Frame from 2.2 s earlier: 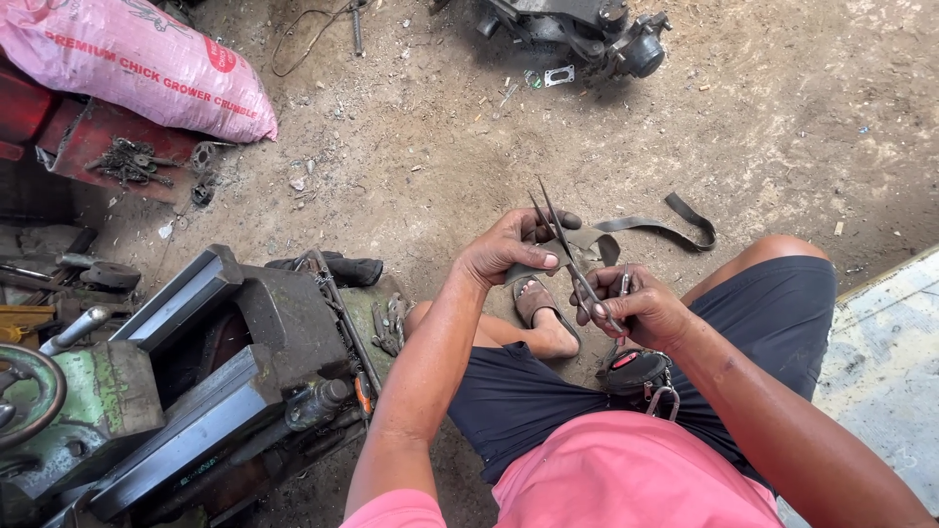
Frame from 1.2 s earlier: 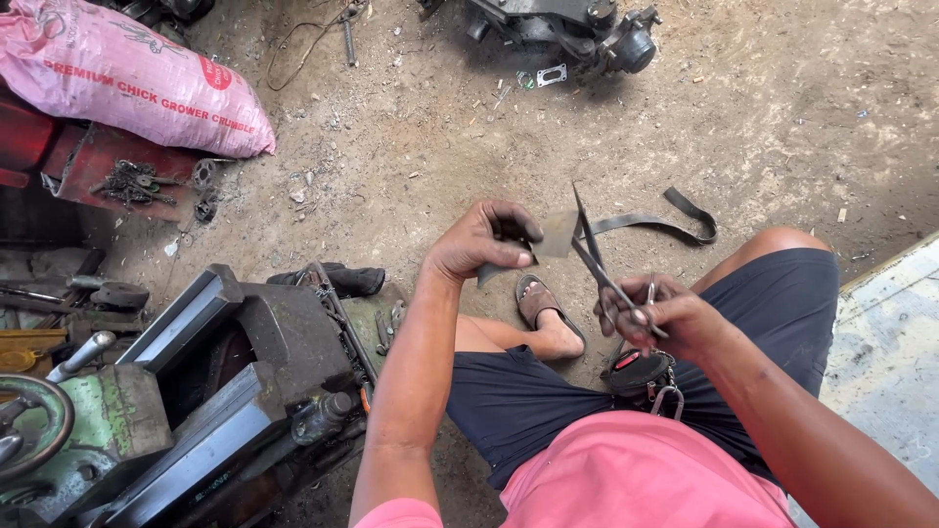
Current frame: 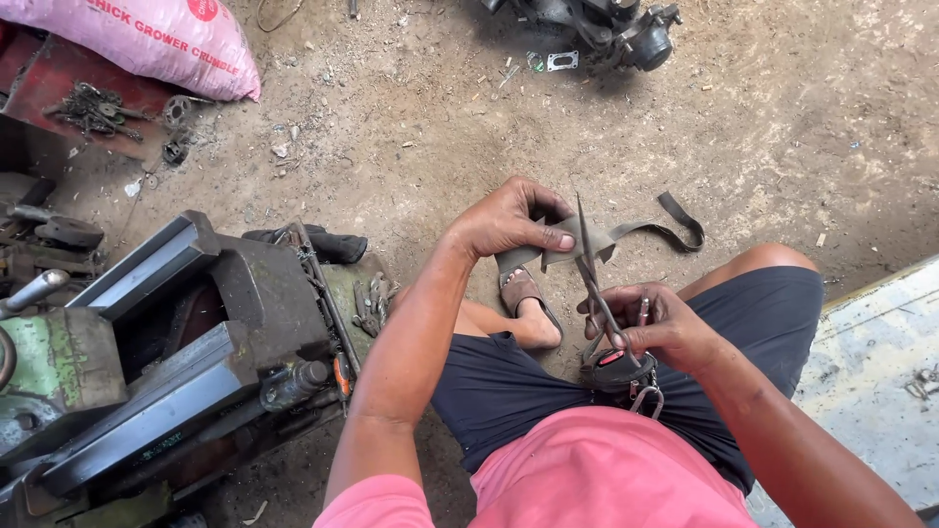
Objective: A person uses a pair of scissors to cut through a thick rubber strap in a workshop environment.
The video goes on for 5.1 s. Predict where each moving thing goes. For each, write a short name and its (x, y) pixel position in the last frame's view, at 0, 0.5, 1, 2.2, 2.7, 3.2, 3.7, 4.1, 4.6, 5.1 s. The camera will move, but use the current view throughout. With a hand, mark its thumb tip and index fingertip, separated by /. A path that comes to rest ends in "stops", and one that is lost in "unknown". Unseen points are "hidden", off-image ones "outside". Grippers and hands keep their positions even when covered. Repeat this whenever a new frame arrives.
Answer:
long gray rubber strap: (599, 239) (580, 243) (577, 250) (583, 239) (581, 244) (581, 243) (586, 250) (586, 254) (586, 253) (593, 250)
short gray strap piece: (514, 260) (511, 264) (520, 268) (520, 270) (517, 268) (520, 266) (525, 271) stops
left hand: (574, 254)/(579, 228) (573, 240)/(573, 221) (579, 246)/(587, 231) (576, 249)/(588, 211) (581, 259)/(594, 238) (582, 261)/(593, 244) (590, 270)/(596, 258) (589, 268)/(597, 255) (586, 268)/(595, 255) (594, 266)/(600, 255)

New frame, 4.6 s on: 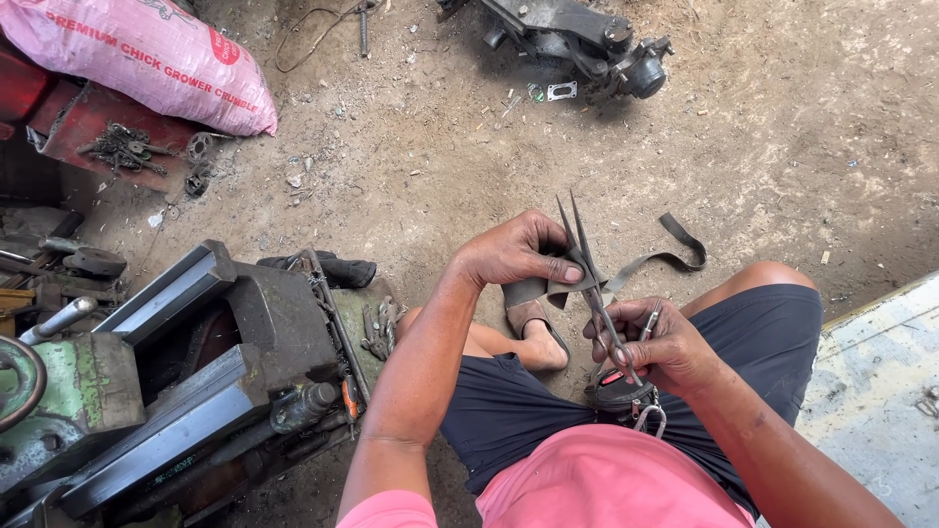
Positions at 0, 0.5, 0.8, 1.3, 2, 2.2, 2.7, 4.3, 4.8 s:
metal scissors: (594, 293) (597, 292) (592, 291) (632, 282) (598, 322) (638, 311) (895, 435) hidden hidden
long gray rubber strap: (578, 273) (585, 269) (591, 269) (573, 265) (564, 241) (552, 234) (567, 231) (603, 228) (586, 254)
short gray strap piece: (522, 292) (525, 291) (524, 289) (497, 265) (507, 258) (490, 251) (489, 235) (539, 268) (359, 454)
left hand: (579, 287)/(587, 274) (585, 284)/(592, 274) (583, 285)/(587, 276) (547, 234)/(551, 228) (522, 189)/(522, 218) (495, 177)/(494, 210) (492, 181)/(487, 198) (569, 191)/(569, 208) (340, 434)/(343, 444)
right hand: (615, 361)/(594, 335) (616, 351)/(593, 326) (614, 353)/(594, 330) (625, 348)/(608, 308) (622, 379)/(591, 356) (631, 374)/(621, 327) (867, 474)/(899, 470) (598, 233)/(595, 223) unknown

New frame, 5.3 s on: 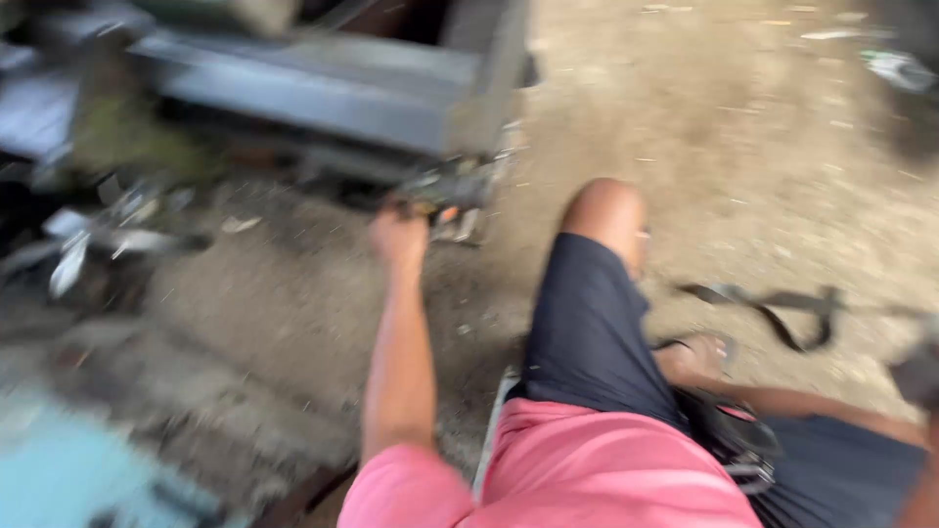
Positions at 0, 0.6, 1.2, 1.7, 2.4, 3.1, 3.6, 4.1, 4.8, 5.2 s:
long gray rubber strap: (814, 305) outside outside (780, 263) (843, 308) (839, 307) (847, 284) outside (926, 346) (929, 346)
left hand: (415, 201)/(407, 208) (891, 194)/(927, 275) outside (791, 307)/(782, 297) (818, 309)/(824, 300) (833, 342)/(831, 325) (855, 307)/(847, 307) outside (926, 372)/(921, 348) (928, 374)/(926, 349)
right hand: (897, 305)/(925, 263) outside outside (907, 391)/(925, 362) outside outside outside (934, 454)/outside outside outside

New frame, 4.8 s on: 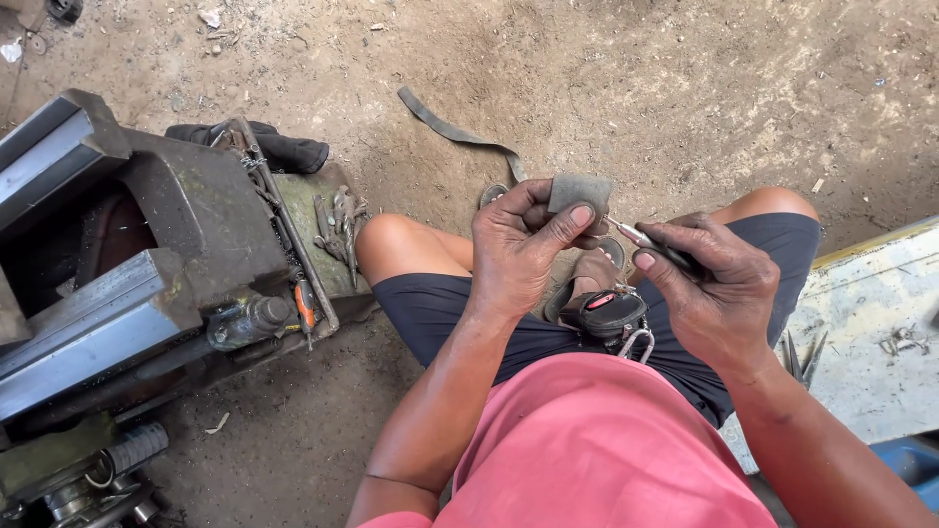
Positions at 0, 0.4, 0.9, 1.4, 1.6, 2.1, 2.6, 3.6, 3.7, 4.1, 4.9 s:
long gray rubber strap: (575, 192) (575, 191) (576, 190) (579, 198) (581, 204) (581, 205) (582, 204) (548, 156) (535, 151) (505, 152) (561, 136)
pen-shaped pointed metal tool: (646, 242) (639, 242) (635, 245) (643, 252) (641, 255) (643, 261) (647, 260) (660, 251) (658, 249) (666, 240) (588, 164)
left hand: (586, 212)/(578, 193) (587, 212)/(580, 193) (587, 212)/(580, 192) (592, 233)/(574, 193) (594, 241)/(576, 207) (591, 249)/(573, 211) (596, 246)/(586, 200) (549, 173)/(554, 174) (530, 164)/(535, 174) (602, 183)/(583, 166) (594, 160)/(592, 153)
right hand: (633, 249)/(640, 226) (636, 253)/(636, 232) (634, 251)/(635, 239) (640, 258)/(648, 241) (641, 264)/(652, 249) (644, 269)/(653, 252) (643, 270)/(656, 252) (670, 249)/(665, 247) (667, 243)/(658, 241) (681, 239)/(652, 239) (850, 374)/(863, 360)

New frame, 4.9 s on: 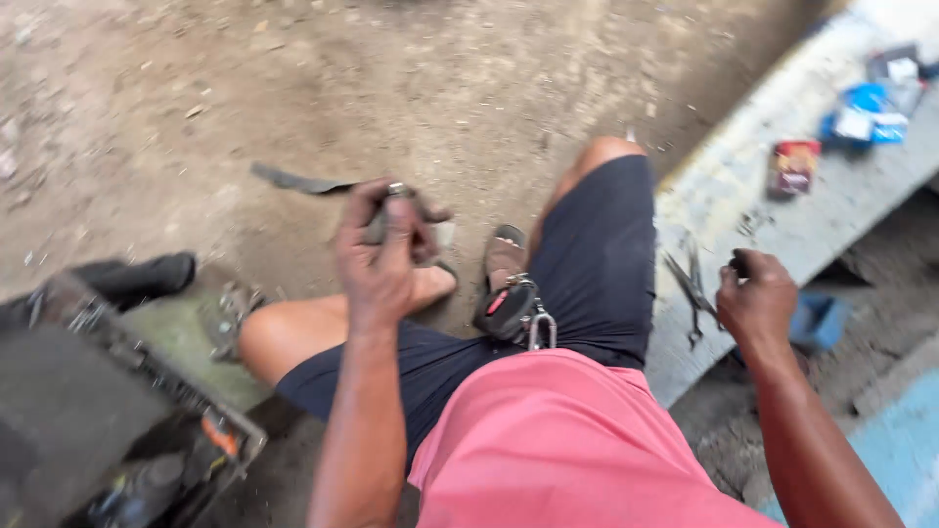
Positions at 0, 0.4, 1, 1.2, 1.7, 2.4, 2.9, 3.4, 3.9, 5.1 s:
metal scissors: (695, 295) (704, 282) (756, 252) (731, 235) (539, 285) (537, 299) (539, 301) (537, 299) (542, 291) (548, 294)
long gray rubber strap: (359, 191) (385, 179) (361, 197) (374, 207) (348, 227) (343, 235) (342, 237) (352, 230) (360, 225) (317, 253)
pen-shaped pointed metal tool: (399, 205) (433, 215) (444, 212) (461, 231) (457, 268) (459, 281) (447, 286) (454, 281) (455, 279) (487, 317)
left hand: (402, 200)/(399, 193) (422, 184)/(419, 171) (467, 214)/(458, 194) (487, 233)/(489, 199) (483, 267)/(488, 241) (485, 282)/(497, 253) (479, 285)/(494, 254) (479, 282)/(493, 252) (477, 278)/(491, 252) (513, 307)/(526, 282)
right hand: (728, 270)/(733, 254) (695, 290)/(709, 279) (755, 242)/(762, 239) (722, 222)/(737, 221) (553, 253)/(558, 241) (540, 261)/(554, 261) (538, 264)/(550, 269) (532, 265)/(541, 265) (533, 264)/(543, 266) (559, 280)/(571, 275)

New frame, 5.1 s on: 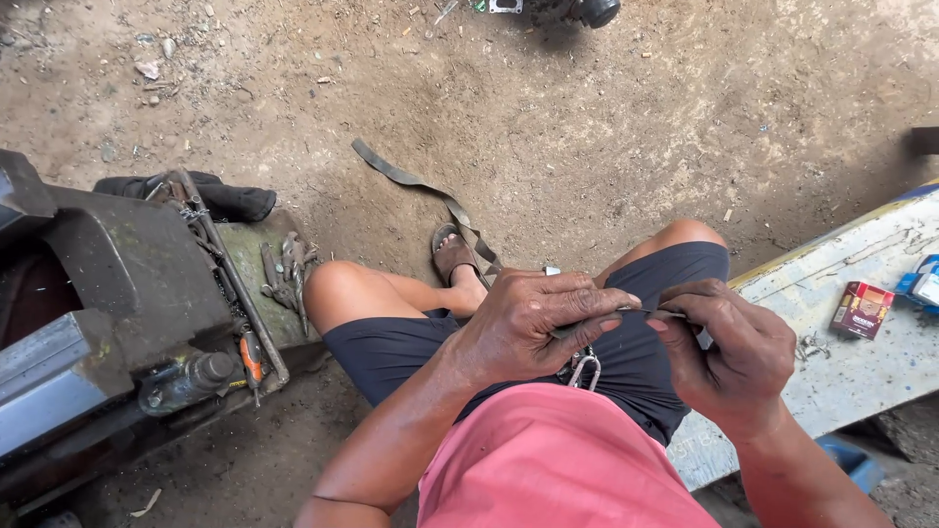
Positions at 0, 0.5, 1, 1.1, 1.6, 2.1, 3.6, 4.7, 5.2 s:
metal scissors: (663, 314) (657, 316) (650, 323) (652, 324) (649, 324) (814, 303) (758, 409) stops
long gray rubber strap: (462, 217) (459, 214) (461, 212) (462, 212) (461, 213) (466, 205) (455, 192) (533, 231) (532, 252)
pen-shaped pointed metal tool: (587, 321) (584, 335) (579, 339) (580, 339) (575, 340) (574, 331) (587, 260) (589, 292) (589, 289)
left hand: (614, 320)/(637, 301) (615, 332)/(636, 308) (616, 334)/(638, 311) (614, 335)/(637, 312) (609, 333)/(632, 313) (608, 319)/(619, 293) (550, 214)/(544, 183) (537, 261)/(526, 233) (541, 269)/(532, 238)
right hand: (656, 313)/(666, 314) (652, 323)/(661, 323) (652, 327)/(669, 320) (652, 325)/(667, 322) (654, 323)/(669, 320) (803, 291)/(805, 301) (583, 276)/(576, 264) (602, 300)/(589, 302) (599, 296)/(591, 298)

